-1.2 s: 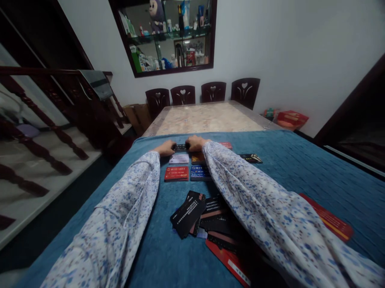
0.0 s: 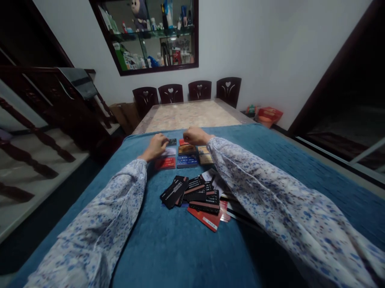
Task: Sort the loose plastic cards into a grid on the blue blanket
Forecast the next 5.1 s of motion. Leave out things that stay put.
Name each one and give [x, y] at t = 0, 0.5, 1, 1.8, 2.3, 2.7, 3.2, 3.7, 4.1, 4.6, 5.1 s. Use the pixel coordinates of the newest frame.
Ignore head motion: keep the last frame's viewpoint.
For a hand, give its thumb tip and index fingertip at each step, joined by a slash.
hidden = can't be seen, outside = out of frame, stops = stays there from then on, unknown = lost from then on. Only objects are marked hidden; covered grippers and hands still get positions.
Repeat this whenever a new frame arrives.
red plastic card: [261, 182] [261, 182] [261, 182] [261, 182] [272, 184] [267, 185] [267, 186] [268, 186] [271, 183] [273, 184] [270, 182]
left hand: [167, 142]/[169, 143] [175, 153]/[177, 156] [192, 165]/[196, 169] [234, 178]/[236, 179] [253, 182]/[258, 175] [248, 182]/[256, 175] [247, 185]/[249, 187] [243, 188]/[248, 187] [245, 188]/[245, 190] [242, 182]/[245, 188] [241, 177]/[248, 176]
right hand: [187, 139]/[185, 141] [199, 146]/[198, 148] [220, 157]/[218, 160] [257, 171]/[255, 172] [267, 178]/[264, 177] [263, 180]/[257, 180] [258, 191]/[250, 182] [262, 195]/[255, 184] [264, 193]/[263, 193] [268, 185]/[262, 185] [269, 176]/[257, 172]

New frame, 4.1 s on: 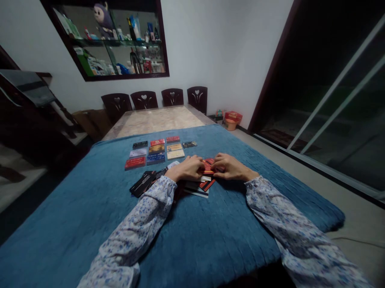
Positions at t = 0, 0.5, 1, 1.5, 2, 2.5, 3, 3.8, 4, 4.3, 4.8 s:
red plastic card: [209, 164] [208, 163] [208, 163] [208, 162] [206, 161] [206, 160] [205, 160] [196, 158] [192, 155] [185, 151] [179, 144]
left hand: [200, 174]/[201, 176] [197, 169]/[200, 173] [197, 166]/[203, 165] [196, 164]/[202, 160] [194, 164]/[200, 162] [197, 165]/[200, 159] [195, 166]/[198, 161] [185, 163]/[188, 159] [181, 160]/[184, 156] [175, 156]/[179, 152] [170, 150]/[174, 146]
right hand: [213, 174]/[212, 175] [212, 167]/[211, 170] [215, 162]/[208, 160] [214, 164]/[209, 158] [212, 166]/[208, 157] [213, 166]/[209, 155] [211, 167]/[209, 159] [201, 163]/[200, 156] [197, 160]/[196, 154] [191, 155]/[192, 150] [185, 148]/[185, 145]

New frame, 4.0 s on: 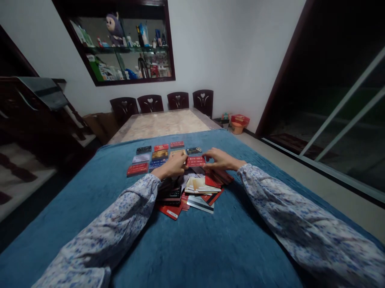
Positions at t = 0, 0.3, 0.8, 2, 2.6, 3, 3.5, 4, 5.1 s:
red plastic card: [196, 162] [189, 156] [183, 149] [177, 143] stops
left hand: [185, 167]/[188, 163] [178, 163]/[184, 158] [174, 156]/[178, 152] [169, 147]/[172, 146] [170, 149]/[172, 147] [171, 149]/[172, 147] [171, 149]/[172, 147] [171, 148]/[171, 146] [173, 152]/[175, 147]
right hand: [202, 168]/[201, 161] [196, 162]/[196, 157] [189, 154]/[190, 151] [183, 147]/[183, 143] [184, 148]/[182, 145] [184, 148]/[182, 146] [184, 148]/[182, 145] [186, 147]/[182, 142] [198, 148]/[195, 148]

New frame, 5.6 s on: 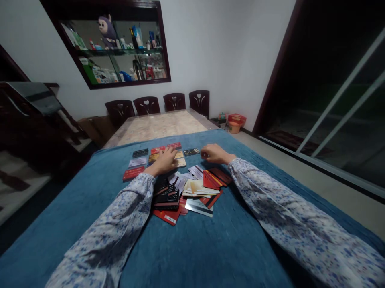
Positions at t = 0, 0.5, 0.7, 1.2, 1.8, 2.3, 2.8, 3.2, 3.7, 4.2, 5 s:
pale lavender plastic card: [197, 172] [197, 172] [197, 172] [195, 171] [194, 172] [191, 171] [192, 168] [193, 165] [191, 160] [191, 165] [194, 162]
left hand: [175, 161]/[178, 155] [176, 170]/[181, 165] [179, 171]/[184, 170] [187, 170]/[194, 168] [190, 171]/[192, 173] [186, 169]/[186, 175] [181, 167]/[184, 170] [182, 168]/[185, 170] [179, 164]/[184, 167] [184, 167]/[187, 168] [181, 168]/[189, 155]
right hand: [205, 157]/[202, 158] [205, 167]/[203, 168] [203, 169]/[201, 169] [198, 172]/[197, 171] [196, 173]/[195, 171] [191, 174]/[192, 173] [199, 170]/[194, 170] [198, 165]/[196, 165] [195, 162]/[194, 162] [194, 164]/[194, 164] [201, 159]/[196, 157]

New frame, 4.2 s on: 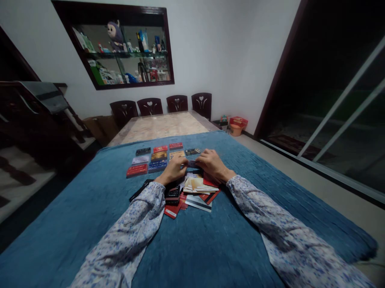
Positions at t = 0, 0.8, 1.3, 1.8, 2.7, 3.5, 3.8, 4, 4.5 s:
pale lavender plastic card: [192, 163] [194, 160] [194, 161] [193, 159] [192, 161] [178, 164] [169, 164] [162, 165] [148, 164]
left hand: [185, 165]/[188, 167] [182, 166]/[190, 153] [183, 167]/[189, 157] [182, 165]/[188, 157] [182, 168]/[186, 159] [171, 171]/[173, 163] [160, 171]/[165, 162] [154, 172]/[159, 163] [143, 172]/[146, 165]
right hand: [195, 163]/[195, 163] [202, 159]/[197, 156] [201, 158]/[197, 157] [202, 166]/[198, 156] [200, 167]/[198, 158] [188, 169]/[186, 163] [179, 169]/[177, 164] [172, 169]/[171, 164] [159, 167]/[157, 163]

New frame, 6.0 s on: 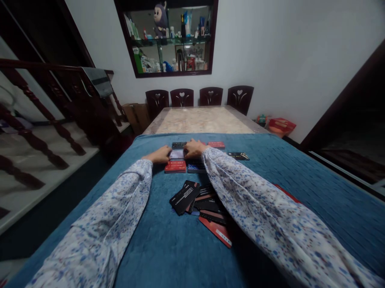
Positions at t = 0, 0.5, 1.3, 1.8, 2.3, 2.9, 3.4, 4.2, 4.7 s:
left hand: [168, 159]/[172, 156] [169, 160]/[171, 156] [169, 160]/[172, 156] [161, 160]/[165, 153] [161, 176]/[167, 169] [166, 195]/[175, 187] [179, 212]/[182, 199] [179, 210]/[181, 208] [169, 196]/[174, 186]
right hand: [186, 158]/[186, 155] [186, 159]/[186, 156] [188, 159]/[186, 155] [192, 153]/[189, 154] [193, 166]/[192, 169] [195, 190]/[185, 184] [197, 195]/[189, 190] [198, 191]/[189, 192] [197, 185]/[187, 178]

